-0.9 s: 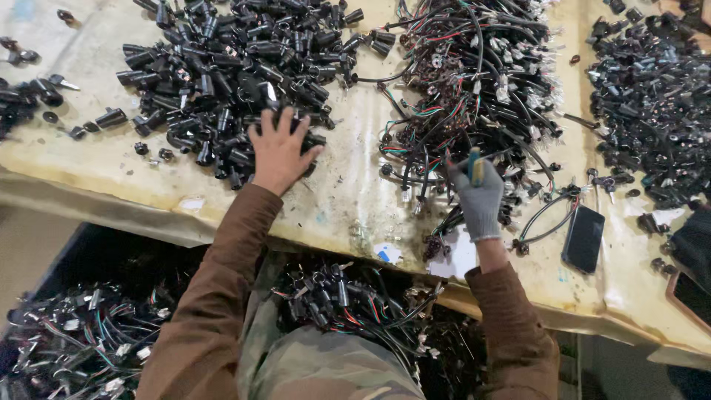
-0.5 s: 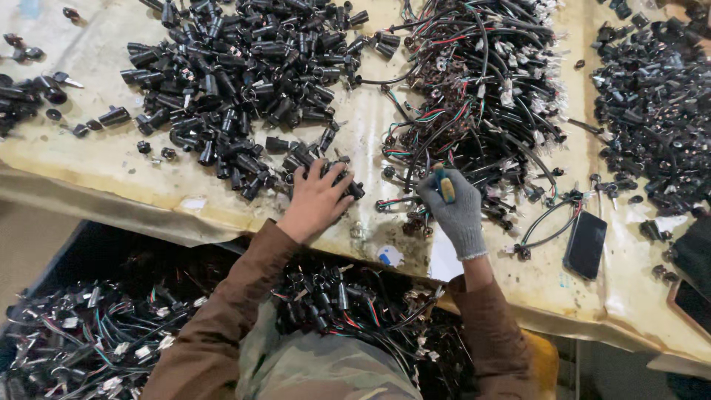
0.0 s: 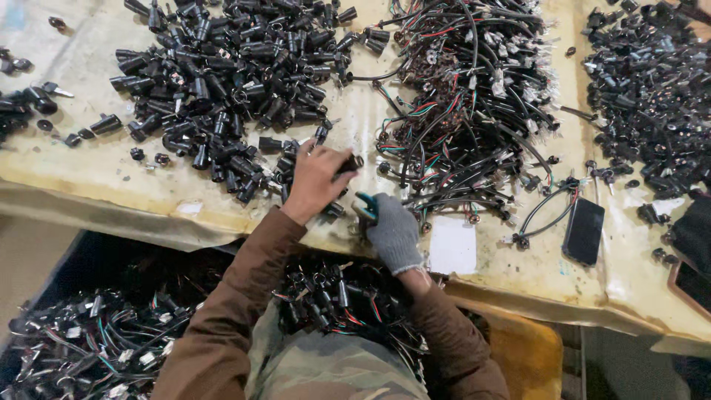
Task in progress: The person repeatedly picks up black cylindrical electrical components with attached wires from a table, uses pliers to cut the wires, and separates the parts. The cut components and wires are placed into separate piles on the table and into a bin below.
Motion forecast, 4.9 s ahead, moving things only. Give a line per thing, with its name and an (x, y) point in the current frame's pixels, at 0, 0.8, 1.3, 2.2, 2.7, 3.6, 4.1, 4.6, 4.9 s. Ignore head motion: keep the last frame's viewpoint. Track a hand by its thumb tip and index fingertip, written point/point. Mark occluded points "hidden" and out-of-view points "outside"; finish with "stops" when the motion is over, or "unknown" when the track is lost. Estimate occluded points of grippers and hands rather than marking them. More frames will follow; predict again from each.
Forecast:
teal and yellow handled pliers: (367, 207) (379, 230) (403, 282) (402, 280) (414, 267) (396, 277) (390, 260) (450, 263) (464, 296)
black cylindrical switch housing: (351, 163) (357, 247) (366, 290) (362, 289) (354, 284) (359, 278) (354, 273) (381, 326) (375, 326)
black cable with colored wires and connector: hidden hidden (354, 234) (344, 239) (332, 240) (412, 191) (364, 216) (374, 252) (378, 255)
left hand: (350, 173)/(350, 148) (359, 236)/(369, 236) (372, 306)/(370, 292) (369, 306)/(371, 291) (373, 293)/(369, 284) (373, 300)/(373, 279) (364, 281)/(358, 270) (388, 340)/(392, 315) (391, 339)/(393, 319)
right hand: (369, 218)/(377, 199) (372, 236)/(382, 221) (380, 296)/(379, 286) (372, 295)/(374, 280) (382, 285)/(384, 274) (383, 286)/(381, 267) (365, 265)/(377, 255) (479, 262)/(443, 283) (457, 298)/(432, 308)

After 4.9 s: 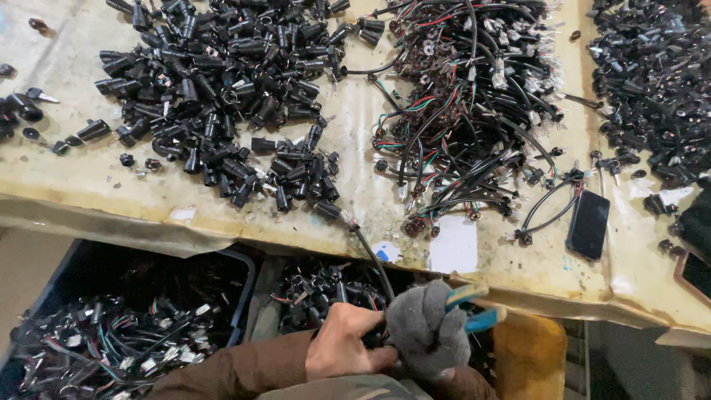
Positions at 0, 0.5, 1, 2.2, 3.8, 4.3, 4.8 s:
teal and yellow handled pliers: (467, 309) (455, 140) (464, 127) (426, 103) (432, 315) hidden hidden
black cable with colored wires and connector: (375, 264) (399, 365) hidden hidden hidden hidden hidden
bundle of wired black switches: (324, 296) (324, 296) (324, 296) (324, 296) (374, 317) (384, 325) (396, 326)
left hand: (392, 350)/(394, 329) (347, 365)/(371, 349) (341, 356)/(366, 326) (356, 320)/(372, 295) (400, 333)/(393, 289) (387, 339)/(378, 297) (389, 346)/(390, 304)
right hand: (459, 313)/(433, 321) (453, 142)/(467, 144) (476, 131)/(482, 128) (416, 126)/(427, 126) (419, 330)/(426, 305) unknown

